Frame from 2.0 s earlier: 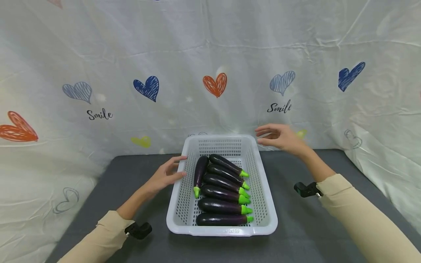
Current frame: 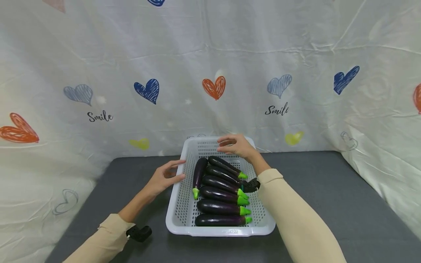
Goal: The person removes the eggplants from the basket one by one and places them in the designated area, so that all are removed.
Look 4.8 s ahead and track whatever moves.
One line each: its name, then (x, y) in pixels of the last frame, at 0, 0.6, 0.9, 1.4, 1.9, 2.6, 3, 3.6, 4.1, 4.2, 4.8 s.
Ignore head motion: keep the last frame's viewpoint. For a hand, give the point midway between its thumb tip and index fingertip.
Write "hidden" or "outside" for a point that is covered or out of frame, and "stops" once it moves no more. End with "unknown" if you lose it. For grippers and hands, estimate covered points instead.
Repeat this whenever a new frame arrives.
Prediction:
purple eggplant with green stem: (226, 166) (226, 166) (226, 166) (225, 166) (226, 167) (223, 150) (223, 147) (227, 143) (236, 139) (236, 139) (247, 139)
right hand: (217, 145) (214, 152) (213, 157) (213, 160) (213, 159) (210, 141) (209, 137) (216, 127) (228, 120) (230, 120) (242, 124)

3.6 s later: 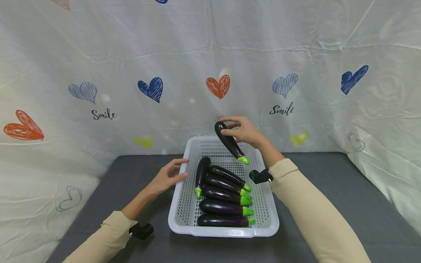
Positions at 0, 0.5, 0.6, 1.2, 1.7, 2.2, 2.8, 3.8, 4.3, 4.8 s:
purple eggplant with green stem: (230, 143) (239, 139) (240, 139) (251, 139) (262, 143) (275, 145) (287, 152) (281, 168) stops
right hand: (219, 127) (232, 119) (233, 119) (246, 124) (258, 128) (272, 129) (285, 138) (279, 155) (276, 156) (276, 157)

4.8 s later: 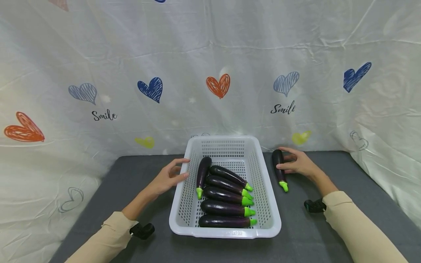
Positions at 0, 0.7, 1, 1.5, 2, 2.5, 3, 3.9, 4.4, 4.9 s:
purple eggplant with green stem: (280, 169) (280, 169) (288, 173) stops
right hand: (278, 157) (282, 156) (287, 154) (292, 151) (285, 147) (273, 142) (259, 133) (232, 132) (218, 141) (212, 150)

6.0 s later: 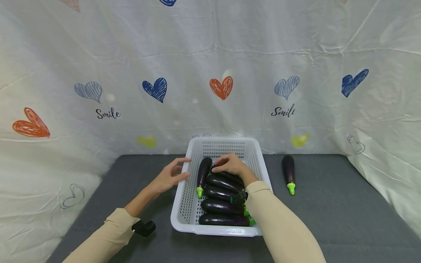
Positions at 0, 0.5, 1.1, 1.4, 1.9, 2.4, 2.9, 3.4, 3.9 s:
purple eggplant with green stem: (231, 177) (230, 176) (232, 165) (233, 161) (233, 156) (235, 153) (237, 151) (235, 150) (238, 148)
right hand: (212, 168) (212, 166) (215, 152) (216, 147) (219, 140) (224, 132) (226, 132) (228, 136) (232, 135)

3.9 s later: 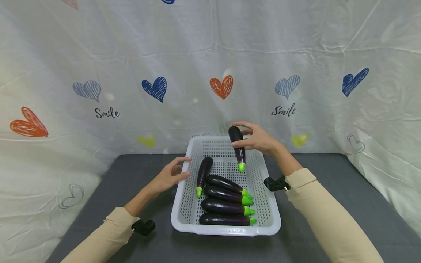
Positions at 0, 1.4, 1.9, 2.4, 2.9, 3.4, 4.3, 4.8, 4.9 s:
purple eggplant with green stem: (239, 148) (257, 145) (272, 143) (290, 145) (300, 152) (305, 163) (306, 172) stops
right hand: (232, 135) (254, 134) (269, 132) (287, 133) (298, 140) (303, 152) (304, 162) stops

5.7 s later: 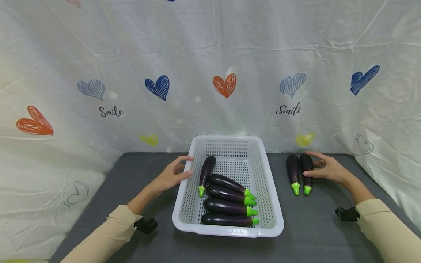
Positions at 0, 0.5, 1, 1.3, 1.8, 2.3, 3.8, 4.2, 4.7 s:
right hand: (305, 162) (304, 162) (307, 154) (302, 146) (287, 141) (271, 143) (227, 148) (222, 145) (216, 146)

